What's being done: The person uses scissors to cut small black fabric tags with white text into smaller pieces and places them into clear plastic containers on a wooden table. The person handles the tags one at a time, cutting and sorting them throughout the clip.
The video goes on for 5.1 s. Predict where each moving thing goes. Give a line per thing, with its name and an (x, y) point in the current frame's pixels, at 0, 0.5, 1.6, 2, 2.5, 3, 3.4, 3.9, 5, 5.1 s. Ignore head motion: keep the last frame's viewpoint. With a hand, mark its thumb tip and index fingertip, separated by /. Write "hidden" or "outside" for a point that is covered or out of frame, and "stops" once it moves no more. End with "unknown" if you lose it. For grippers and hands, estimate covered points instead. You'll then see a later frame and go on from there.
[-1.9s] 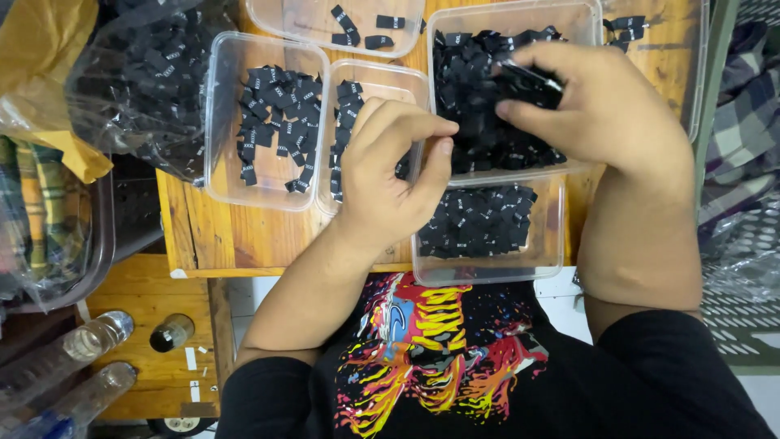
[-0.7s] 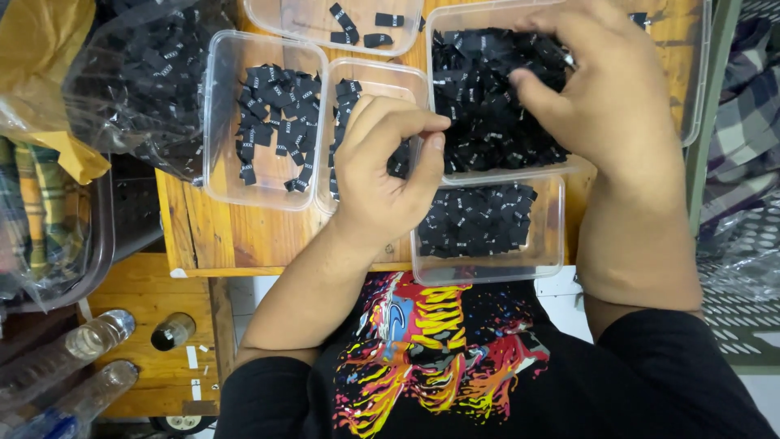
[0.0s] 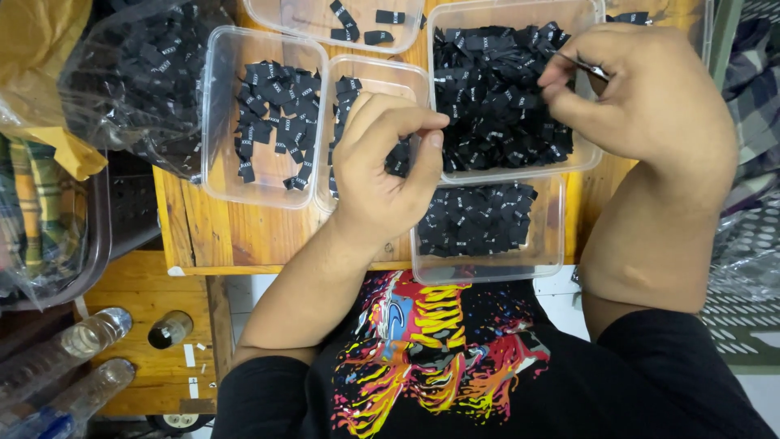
small black thread scissors: (586, 68) (571, 75) (546, 110) (620, 46) (563, 66) (562, 96) (536, 130) (539, 142) (751, 30) (738, 29)
black fabric tag with white text: hidden hidden (477, 131) (445, 120) (413, 106) (434, 131) (449, 148) (448, 142) (415, 122) (410, 121)
black fabric tag with white text: hidden hidden hidden hidden hidden hidden (468, 122) (469, 130) (673, 58) (655, 56)
left hand: (430, 129)/(441, 125) (433, 130)/(444, 128) (477, 148)/(471, 122) (433, 132)/(450, 102) (413, 117)/(409, 93) (439, 131)/(438, 126) (474, 160)/(461, 140) (462, 147)/(456, 136) (405, 128)/(419, 125) (399, 126)/(413, 124)
right hand: (560, 91)/(552, 86) (559, 96)/(543, 84) (483, 135)/(490, 132) (561, 73)/(577, 58) (539, 92)/(537, 70) (514, 85)/(509, 98) (473, 121)/(469, 128) (483, 136)/(472, 127) (702, 6)/(698, 22) (674, 10)/(675, 33)

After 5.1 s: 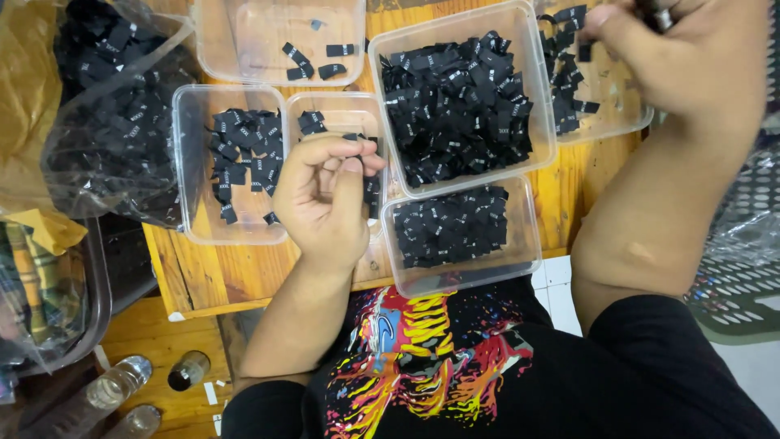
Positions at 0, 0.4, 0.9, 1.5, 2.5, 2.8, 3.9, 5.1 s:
small black thread scissors: (654, 15) (495, 91) (423, 176) (433, 166) (552, 82) (538, 86) (510, 103) (462, 151)
black fabric tag with white text: (353, 150) (259, 148) (243, 159) (267, 157) (345, 138) (362, 132) (375, 143) (409, 174)
left hand: (346, 156)/(355, 153) (249, 149)/(243, 138) (235, 161)/(229, 151) (258, 161)/(257, 149) (354, 146)/(338, 131) (374, 148)/(354, 118) (381, 154)/(373, 134) (424, 174)/(417, 159)
right hand: (592, 6)/(598, 26) (453, 93)/(449, 90) (418, 188)/(377, 165) (425, 172)/(384, 145) (524, 110)/(521, 86) (522, 123)/(511, 84) (509, 129)/(490, 99) (428, 165)/(434, 159)

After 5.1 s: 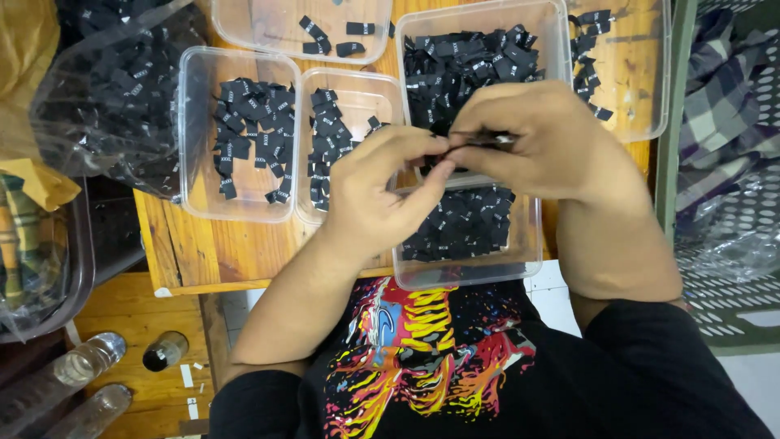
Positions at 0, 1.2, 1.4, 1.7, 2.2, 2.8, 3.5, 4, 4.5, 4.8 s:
small black thread scissors: (487, 140) (512, 82) (514, 84) (541, 74) (501, 125) (509, 110) (498, 115) (492, 137) (494, 123) (492, 126)
small bunch of black fabric tags: hidden (421, 133) (410, 133) (378, 147) (398, 162) (395, 150) (373, 153) (417, 155) (384, 151) (383, 152)
left hand: (447, 160)/(442, 144) (431, 149)/(422, 118) (418, 144)/(417, 115) (385, 162)/(408, 120) (442, 161)/(444, 119) (419, 149)/(409, 147) (391, 166)/(389, 161) (404, 161)/(410, 158) (400, 153)/(387, 162) (400, 159)/(396, 147)
right hand: (450, 152)/(458, 146) (503, 90)/(509, 76) (510, 91)/(511, 77) (506, 77)/(514, 79) (459, 141)/(461, 141) (461, 142)/(446, 117) (445, 147)/(436, 118) (431, 156)/(431, 141) (436, 147)/(434, 130) (434, 149)/(432, 130)

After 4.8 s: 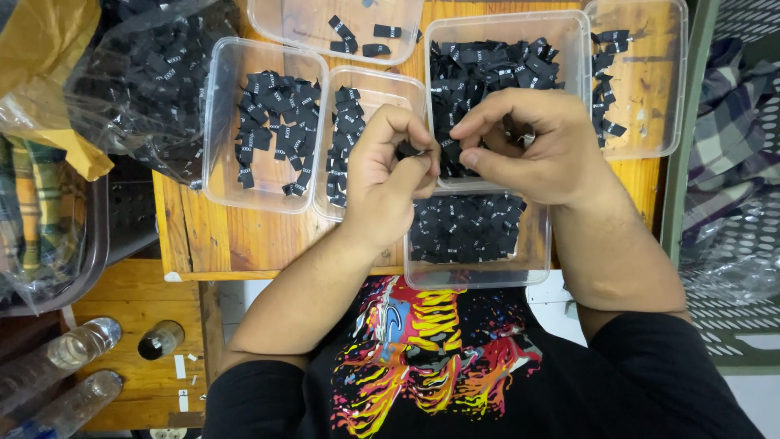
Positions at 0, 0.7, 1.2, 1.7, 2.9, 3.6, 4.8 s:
small black thread scissors: (518, 132) (507, 139) (541, 103) (528, 111) (551, 96) (547, 95) (510, 130)
small bunch of black fabric tags: (409, 150) (422, 154) (410, 151) (393, 162) (387, 173) (384, 170) hidden
left hand: (425, 158)/(424, 145) (448, 152)/(448, 150) (413, 137)/(423, 138) (401, 125)/(400, 153) (396, 126)/(387, 159) stops
right hand: (459, 151)/(459, 131) (451, 157)/(446, 126) (488, 111)/(490, 86) (492, 126)/(492, 97) (523, 98)/(513, 80) (531, 100)/(511, 84) (492, 144)/(474, 118)

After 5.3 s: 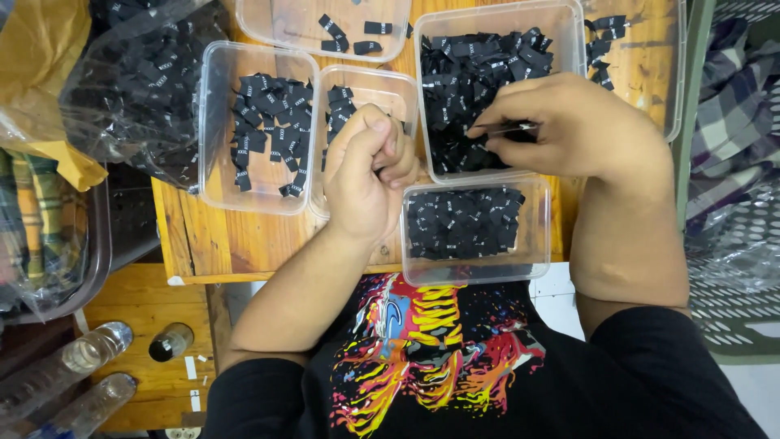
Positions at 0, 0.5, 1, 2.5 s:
small black thread scissors: (509, 127) (515, 97) (506, 100) (605, 54)
right hand: (491, 143)/(472, 133) (494, 106)/(483, 82) (491, 107)/(469, 54) (555, 30)/(556, 27)

